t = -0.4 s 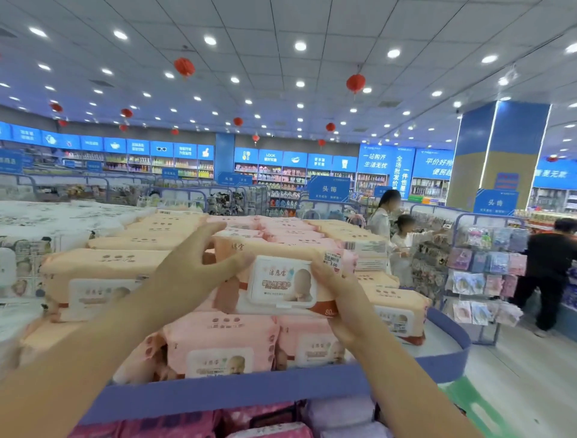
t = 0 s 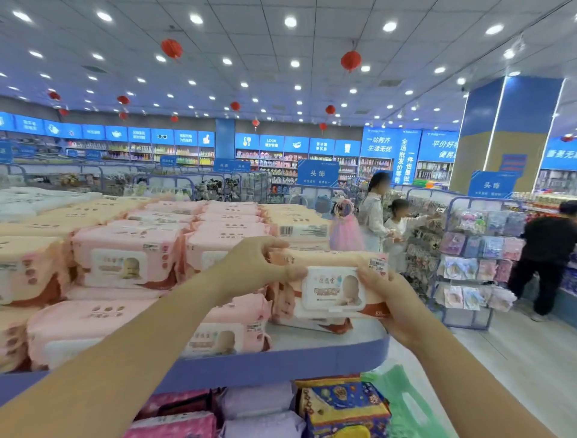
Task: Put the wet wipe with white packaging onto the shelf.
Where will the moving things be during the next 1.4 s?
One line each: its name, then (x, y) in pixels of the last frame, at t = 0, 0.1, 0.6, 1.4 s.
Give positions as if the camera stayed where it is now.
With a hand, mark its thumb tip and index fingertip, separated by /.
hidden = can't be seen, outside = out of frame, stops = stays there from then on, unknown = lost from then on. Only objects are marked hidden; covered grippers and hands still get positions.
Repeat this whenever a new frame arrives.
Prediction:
peach wet wipe pack with white lid: (330, 285) (345, 297) (326, 315) (326, 318)
left hand: (309, 277)/(293, 247) (320, 292)/(306, 258) (299, 316)/(292, 289) (289, 302)/(282, 312)
right hand: (355, 272)/(344, 269) (363, 287)/(355, 278) (343, 323)/(343, 294) (347, 311)/(355, 289)

